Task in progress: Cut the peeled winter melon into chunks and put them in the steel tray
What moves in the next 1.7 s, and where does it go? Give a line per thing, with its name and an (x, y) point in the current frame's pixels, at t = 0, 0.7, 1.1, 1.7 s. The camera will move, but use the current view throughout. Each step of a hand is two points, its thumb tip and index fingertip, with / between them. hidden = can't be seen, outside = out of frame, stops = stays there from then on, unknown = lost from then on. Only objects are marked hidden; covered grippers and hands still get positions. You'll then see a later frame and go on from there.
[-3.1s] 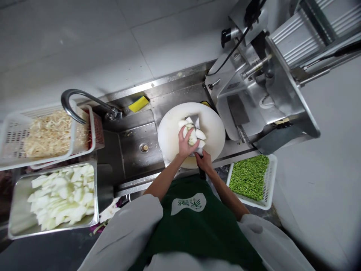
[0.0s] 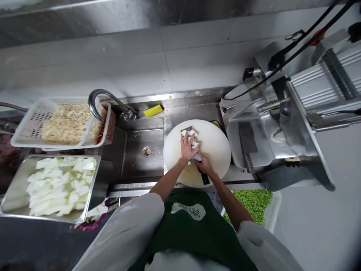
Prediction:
steel cleaver with black handle: (196, 153) (98, 195) (127, 167) (207, 154)
small handful of winter melon chunks: (190, 138) (73, 179) (53, 190) hidden
left hand: (200, 145)/(195, 135) (83, 175)/(70, 170) (51, 188)/(52, 185) (184, 173)/(190, 169)
right hand: (194, 161)/(197, 161) (95, 197)/(96, 195) (140, 186)/(143, 184) (212, 173)/(216, 166)

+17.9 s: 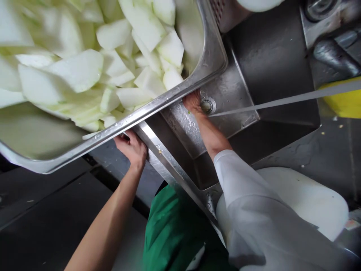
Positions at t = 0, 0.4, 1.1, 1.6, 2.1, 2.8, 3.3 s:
round metal sink strainer: (207, 106) (207, 106) (207, 111) (207, 115) (200, 116) (173, 131) hidden

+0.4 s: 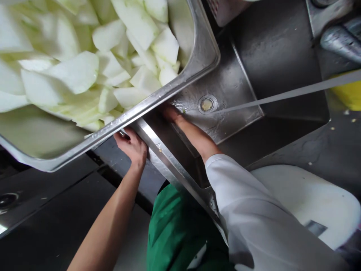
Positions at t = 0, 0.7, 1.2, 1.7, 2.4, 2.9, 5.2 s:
round metal sink strainer: (207, 105) (207, 109) (208, 113) (201, 113) (175, 126) hidden hidden
right hand: (163, 113)/(160, 113) (201, 113)/(200, 112) (211, 107)/(208, 107) (199, 112)/(196, 113) (180, 128)/(181, 117) (219, 113)/(230, 107) unknown

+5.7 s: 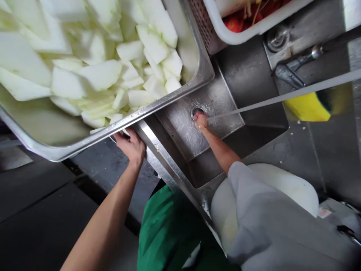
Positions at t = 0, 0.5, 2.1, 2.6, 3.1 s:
right hand: (195, 115)/(195, 116) (206, 111)/(202, 112) (168, 132)/(168, 132) (197, 108)/(194, 104) (168, 125)/(167, 121)

